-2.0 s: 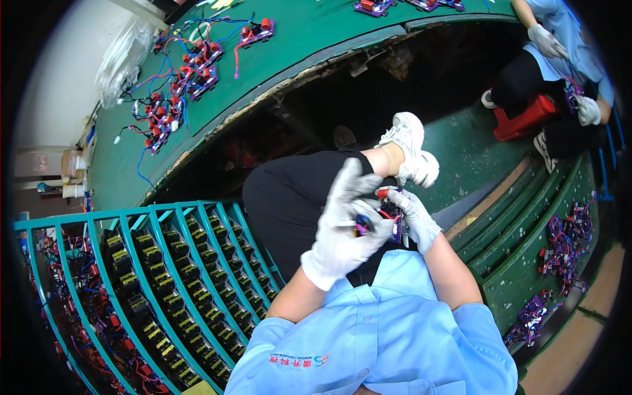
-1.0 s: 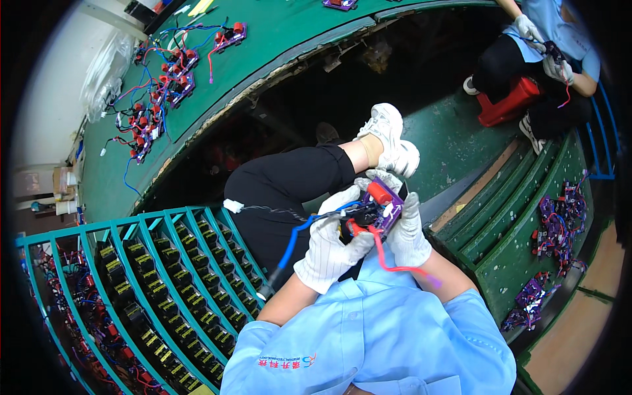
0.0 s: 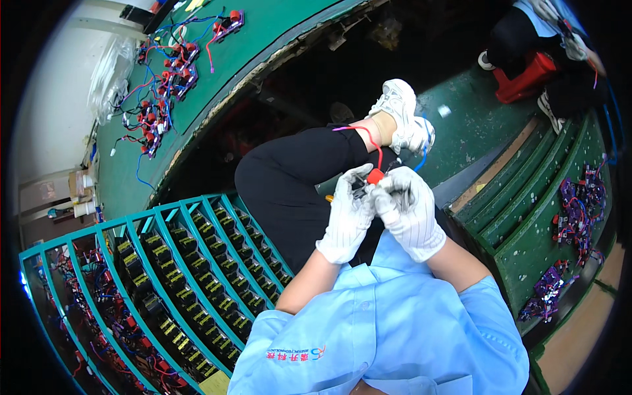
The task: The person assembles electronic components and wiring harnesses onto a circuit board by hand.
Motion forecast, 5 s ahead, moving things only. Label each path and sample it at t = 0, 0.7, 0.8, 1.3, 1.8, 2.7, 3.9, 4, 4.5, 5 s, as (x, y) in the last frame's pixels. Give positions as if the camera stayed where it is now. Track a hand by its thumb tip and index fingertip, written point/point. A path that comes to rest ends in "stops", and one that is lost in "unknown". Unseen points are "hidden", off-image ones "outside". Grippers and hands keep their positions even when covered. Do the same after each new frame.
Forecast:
purple circuit board with wires: (380, 190) (364, 188) (365, 188) (371, 201) (351, 188) (359, 171) (356, 175) (356, 176) (358, 181) (350, 183)
small dark blade with white handle: hidden hidden hidden (417, 164) (413, 163) hidden (424, 171) (425, 168) (419, 172) (409, 177)
left hand: (373, 190)/(367, 169) (353, 195)/(345, 180) (351, 196)/(345, 181) (349, 201)/(347, 184) (315, 183)/(321, 167) (354, 193)/(328, 157) (357, 183)/(328, 151) (352, 185)/(324, 150) (310, 189)/(319, 154) (289, 187)/(316, 156)
right hand: (377, 198)/(384, 191) (357, 210)/(380, 161) (361, 208)/(380, 164) (394, 171)/(382, 164) (389, 177)/(380, 159) (359, 209)/(388, 149) (391, 183)/(399, 148) (397, 178)/(398, 147) (410, 179)/(377, 169) (417, 168)/(376, 158)

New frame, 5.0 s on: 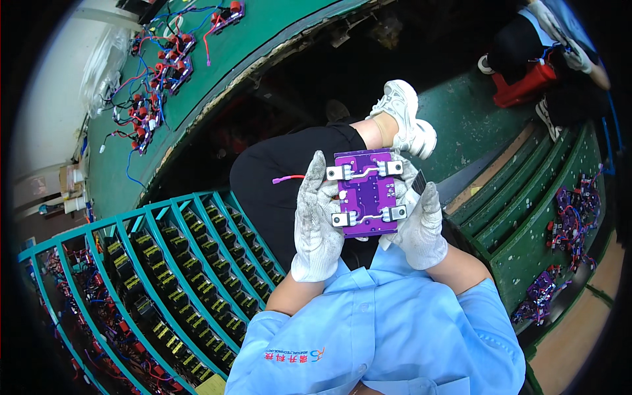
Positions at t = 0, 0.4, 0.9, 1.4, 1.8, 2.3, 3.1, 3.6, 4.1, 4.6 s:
purple circuit board with wires: (366, 193) (368, 191) (404, 178) (289, 155) (167, 86) (170, 80) (162, 107) stops
purple circuit board with wires: hidden hidden hidden hidden hidden hidden hidden (543, 295) (544, 287) (540, 266)
small dark blade with white handle: (419, 185) (418, 183) hidden hidden hidden hidden (446, 155) hidden hidden hidden
left hand: (296, 191)/(323, 157) (299, 189)/(328, 159) (348, 204)/(367, 180) (290, 146)/(300, 126) (187, 86)/(176, 95) (187, 93)/(178, 96) (178, 132)/(174, 130) (314, 118)/(313, 110) (302, 110)/(303, 105) (301, 107)/(302, 103)
right hand: (428, 176)/(385, 163) (430, 174)/(386, 162) (421, 177)/(415, 151) (394, 182)/(412, 132) (406, 176)/(413, 147) (407, 166)/(411, 147) (438, 159)/(446, 141) (535, 282)/(538, 279) (534, 292)/(542, 291) (538, 276)/(543, 276)

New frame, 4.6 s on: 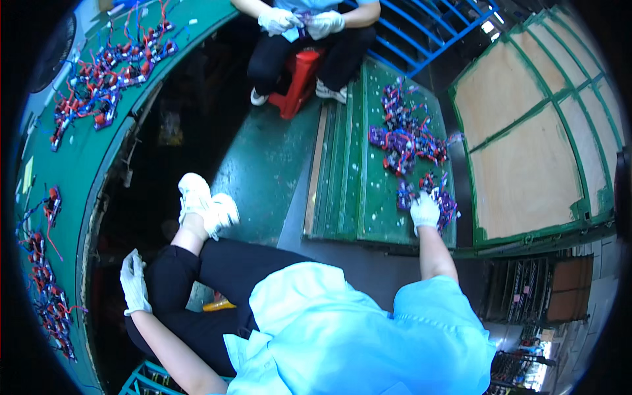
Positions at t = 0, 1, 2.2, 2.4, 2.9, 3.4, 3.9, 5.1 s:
purple circuit board with wires: (408, 195) (286, 180) (240, 270) (233, 267) (239, 266) (243, 271) (226, 266) (234, 262)
small dark blade with white handle: hidden hidden hidden hidden (266, 245) hidden hidden (256, 228)
left hand: (136, 256)/(136, 250) (148, 256)/(141, 251) (226, 263)/(246, 261) (215, 264)/(236, 257) (241, 280)/(220, 278) (251, 281)/(225, 256) (243, 272)/(226, 251) (219, 282)/(190, 269)
right hand: (415, 201)/(419, 195) (302, 191)/(300, 188) (265, 275)/(264, 270) (254, 267)/(256, 258) (257, 252)/(261, 265) (256, 258)/(268, 269) (256, 263)/(260, 268) (237, 238)/(227, 237)

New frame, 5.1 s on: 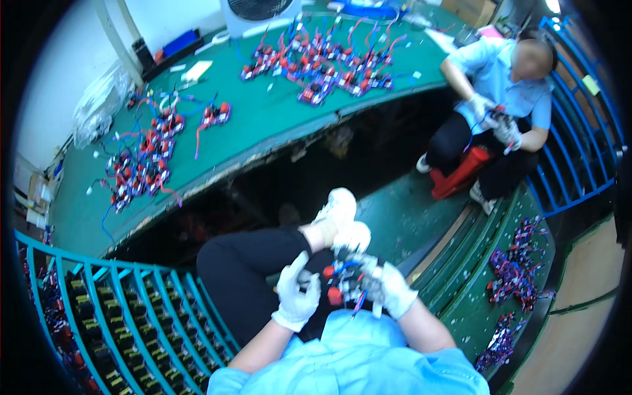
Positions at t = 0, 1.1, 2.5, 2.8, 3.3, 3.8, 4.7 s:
purple circuit board with wires: (348, 278) (331, 273) (320, 267) (325, 321) (343, 309) (312, 304) (349, 293)
left hand: (317, 282)/(305, 256) (323, 262)/(324, 256) (304, 247)/(319, 248) (311, 287)/(325, 299) (338, 288)/(340, 270) (305, 275)/(316, 279) (312, 279)/(329, 265)
right hand: (362, 263)/(351, 256) (346, 300)/(338, 291) (389, 281)/(383, 276) (354, 271)/(351, 273) (339, 269)/(334, 265) (334, 260)/(340, 234) (355, 279)/(341, 258)

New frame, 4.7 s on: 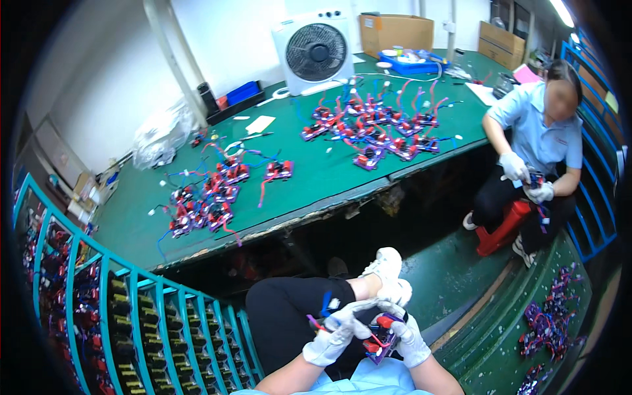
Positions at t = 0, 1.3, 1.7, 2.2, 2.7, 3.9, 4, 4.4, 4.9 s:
purple circuit board with wires: (381, 337) (382, 319) (380, 317) (389, 315) (385, 326) (372, 315) (373, 314) (367, 316) (369, 323)
small dark blade with white handle: hidden hidden hidden hidden (416, 321) (401, 319) (402, 319) (404, 308) (406, 298)
left hand: (350, 321)/(367, 311) (350, 290)/(356, 288) (362, 300)/(367, 294) (382, 340)/(371, 290) (382, 347)/(376, 306) (345, 312)/(351, 305) (347, 313)/(351, 304) (359, 322)/(356, 303) (344, 332)/(349, 313)
right hand: (388, 324)/(379, 306) (385, 302)/(384, 294) (393, 304)/(389, 296) (417, 293)/(386, 290) (398, 331)/(410, 287) (366, 325)/(381, 299) (367, 325)/(382, 299) (362, 325)/(381, 302) (388, 302)/(381, 295)

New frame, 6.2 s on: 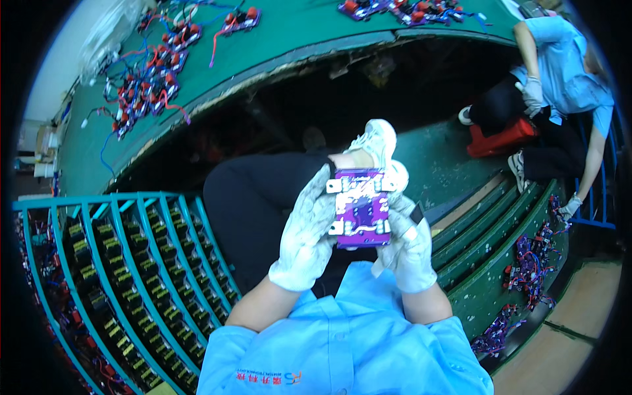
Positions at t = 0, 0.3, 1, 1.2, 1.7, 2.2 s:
purple circuit board with wires: (361, 208) (364, 209) (370, 212) (369, 210) (366, 208) (374, 205)
left hand: (334, 210)/(323, 176) (309, 198)/(330, 174) unknown
right hand: (396, 209)/(379, 201) (421, 217)/(389, 203) (431, 214)/(396, 196) (433, 216)/(393, 199) (399, 226)/(385, 197) (394, 208)/(389, 188)

